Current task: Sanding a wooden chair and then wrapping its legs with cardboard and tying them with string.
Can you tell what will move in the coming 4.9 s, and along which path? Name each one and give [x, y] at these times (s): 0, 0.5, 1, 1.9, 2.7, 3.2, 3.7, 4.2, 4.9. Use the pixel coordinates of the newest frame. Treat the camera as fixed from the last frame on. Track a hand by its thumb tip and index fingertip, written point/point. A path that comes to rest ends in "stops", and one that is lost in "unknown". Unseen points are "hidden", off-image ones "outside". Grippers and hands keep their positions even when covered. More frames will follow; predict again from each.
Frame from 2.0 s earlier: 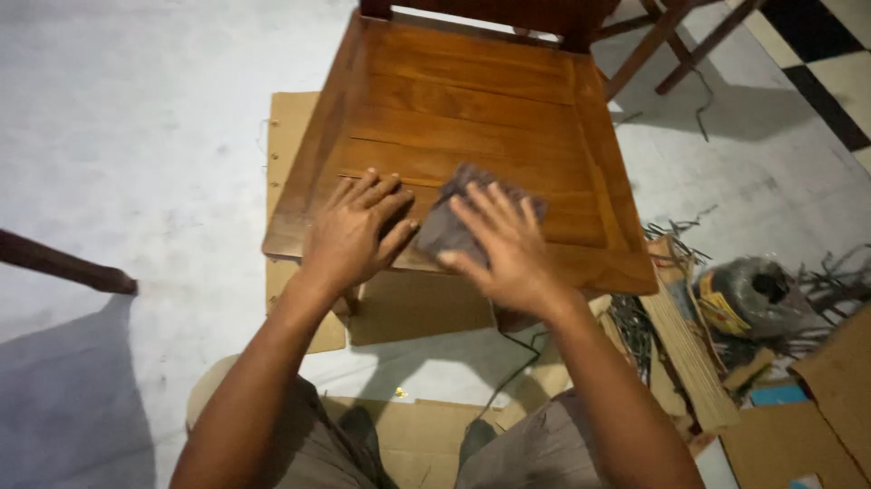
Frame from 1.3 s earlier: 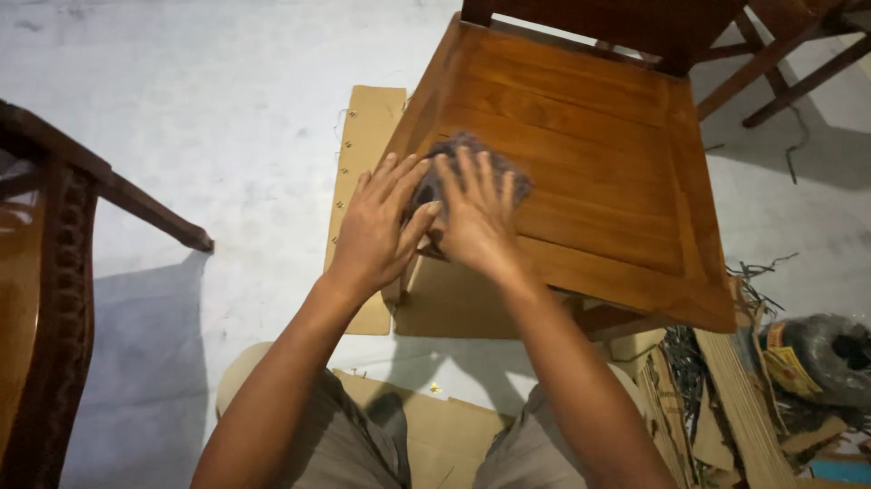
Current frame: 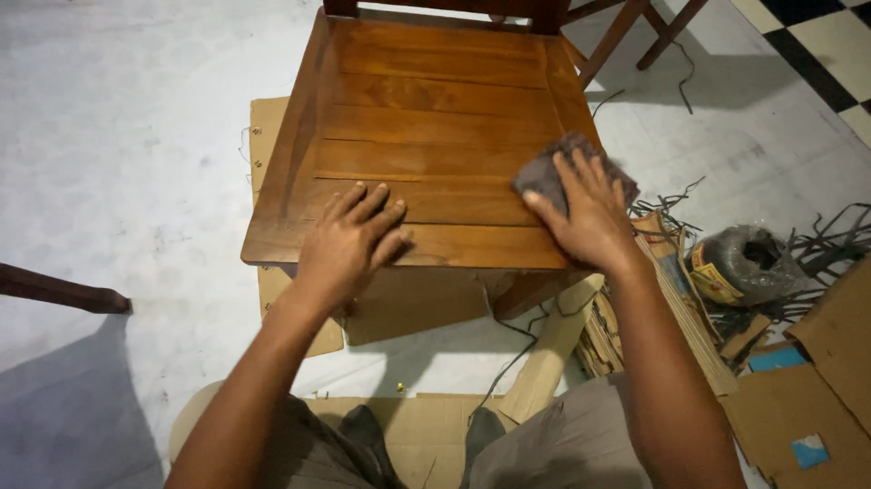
purple-grey sanding pad: [572, 183] [548, 190] [511, 187] [482, 224] [420, 170] [360, 157] [366, 126] [529, 154] [551, 108]
left hand: [408, 237]/[398, 204] [406, 221]/[392, 178] [407, 224]/[394, 184] [396, 276]/[384, 231] [389, 239]/[380, 213] [394, 246]/[372, 217] [400, 244]/[373, 181] [404, 246]/[387, 217] [478, 198]/[472, 159]
right hand: [529, 198]/[561, 155] [531, 203]/[534, 166] [493, 209]/[493, 169] [456, 268]/[456, 212] [393, 201]/[396, 153] [344, 201]/[333, 149] [338, 155]/[348, 109] [499, 163]/[523, 132] [536, 112]/[569, 87]

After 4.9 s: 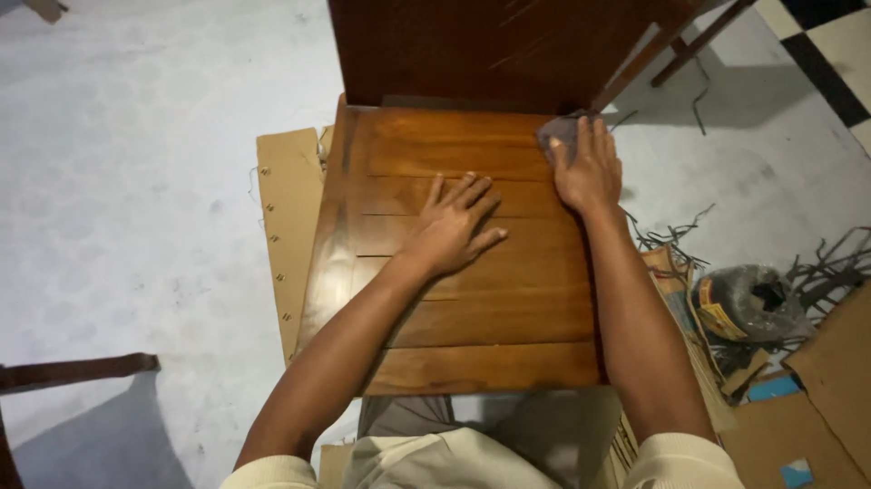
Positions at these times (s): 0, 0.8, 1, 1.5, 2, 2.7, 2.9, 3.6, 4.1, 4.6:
purple-grey sanding pad: [569, 139] [414, 130] [349, 145] [448, 128] [518, 206] [471, 182] [471, 145] [408, 132] [507, 163] [512, 234]
left hand: [503, 234]/[495, 195] [377, 143]/[372, 146] [338, 132]/[345, 138] [407, 156]/[402, 147] [424, 179]/[416, 153] [416, 178]/[408, 150] [407, 180]/[399, 151] [400, 154]/[365, 112] [409, 163]/[385, 128] [420, 179]/[402, 142]
right hand: [554, 143]/[586, 117] [384, 162]/[382, 120] [335, 185]/[330, 152] [420, 148]/[429, 106] [492, 236]/[503, 187] [443, 208]/[453, 161] [434, 164]/[450, 123] [378, 176]/[375, 126] [477, 186]/[494, 146] [482, 270]/[496, 210]

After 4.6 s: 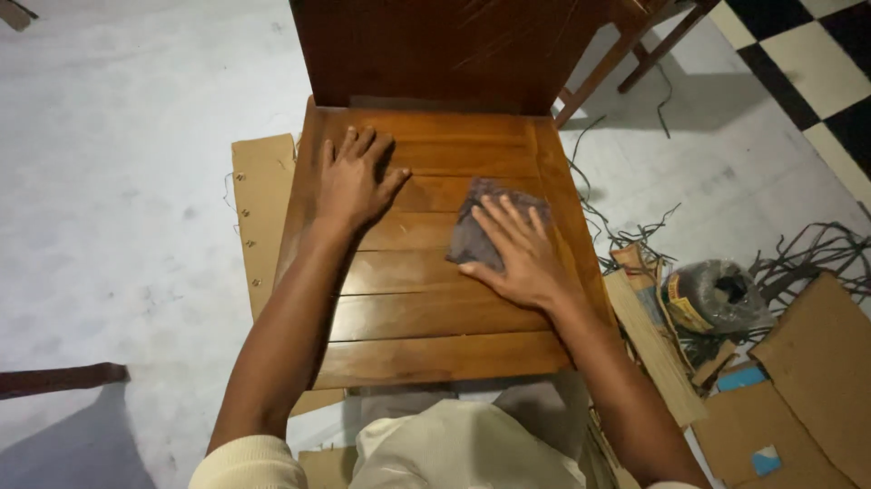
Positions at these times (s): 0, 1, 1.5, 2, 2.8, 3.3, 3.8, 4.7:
purple-grey sanding pad: [497, 225] [536, 126] [551, 40] [562, 13] [376, 66] [332, 58] outside outside
left hand: [406, 172]/[388, 137] [416, 171]/[409, 160] [444, 167]/[437, 152] [447, 169]/[440, 151] [450, 169]/[435, 165] [439, 184]/[437, 159] [443, 169]/[436, 152] [441, 172]/[435, 154]
right hand: [468, 261]/[481, 203] [567, 117]/[568, 115] [505, 83]/[530, 40] [508, 46]/[549, 1] [393, 111]/[355, 93] [350, 103]/[303, 85] outside outside

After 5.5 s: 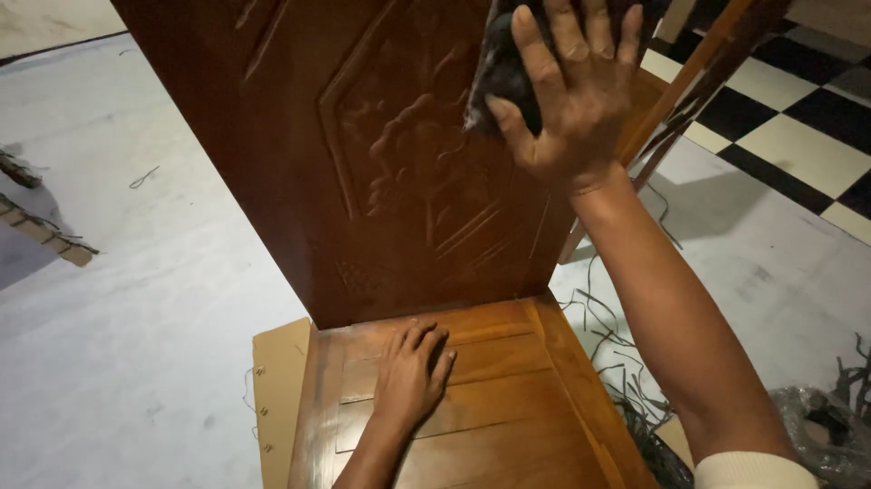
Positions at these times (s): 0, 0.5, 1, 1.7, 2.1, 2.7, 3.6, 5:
purple-grey sanding pad: [531, 61] hidden hidden [459, 233] [491, 309] [373, 323] [555, 297] [359, 322]
left hand: [450, 353]/[441, 332] [453, 347]/[445, 329] [458, 344]/[447, 327] [455, 337]/[444, 317] [445, 315]/[430, 308] [459, 328]/[445, 310] [494, 343]/[482, 306] [338, 336]/[322, 321]

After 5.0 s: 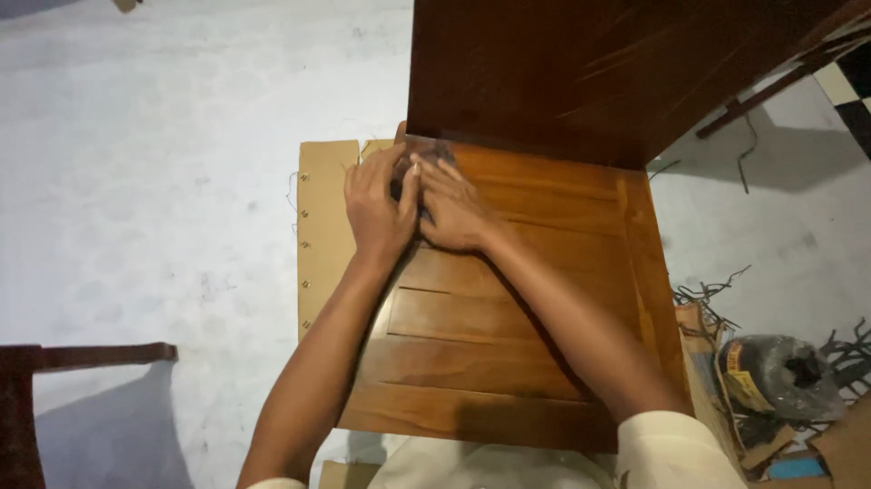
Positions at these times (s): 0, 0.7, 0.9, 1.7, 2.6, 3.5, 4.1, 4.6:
purple-grey sanding pad: [425, 174] [529, 187] [619, 230] [526, 352] [694, 355] [709, 354] [457, 258] [520, 340]
left hand: [415, 168]/[402, 149] [440, 172]/[428, 160] [443, 170]/[427, 162] [442, 178]/[432, 161] [435, 170]/[426, 159] [494, 251]/[489, 230] [379, 285]/[364, 268] [448, 297]/[437, 273]
right hand: [419, 214]/[413, 181] [496, 195]/[514, 155] [575, 225]/[600, 188] [474, 386]/[479, 319] [590, 373]/[605, 309] [621, 332]/[647, 284] [421, 266]/[440, 213] [484, 338]/[484, 290]

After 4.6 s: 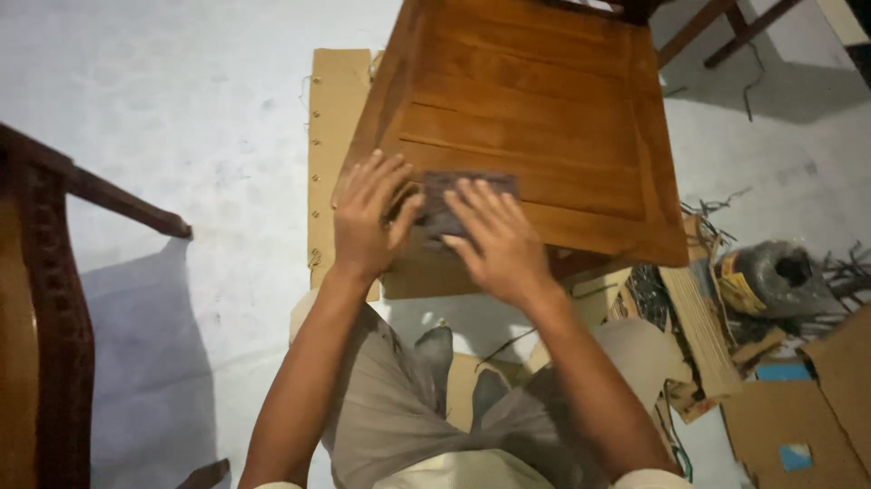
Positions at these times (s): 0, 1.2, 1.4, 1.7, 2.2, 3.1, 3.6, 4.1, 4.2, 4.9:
wooden chair with slatted seat: [524, 115] [524, 115] [524, 115] [524, 115] [524, 115] [498, 110] [488, 118] [464, 116] [468, 114] [486, 121]
purple-grey sanding pad: [465, 211] [690, 264] [613, 297] [499, 313] [436, 201] stops
piece of black string: [506, 345] [506, 345] [506, 345] [506, 345] [506, 345] [506, 345] [506, 345] [506, 345] [506, 345] [533, 323]
left hand: [414, 195]/[404, 167] [509, 237]/[510, 200] [502, 233]/[503, 188] [500, 232]/[499, 185] [471, 192]/[456, 155] [407, 101]/[401, 130] [351, 59]/[350, 70] unknown
right hand: [449, 240]/[453, 192] [673, 269]/[686, 256] [621, 285]/[627, 281] [499, 297]/[508, 294] [591, 244]/[582, 240] [622, 156]/[627, 148] [585, 168]/[596, 147] [565, 209]/[566, 190] [555, 228]/[543, 221] [503, 275]/[504, 266]

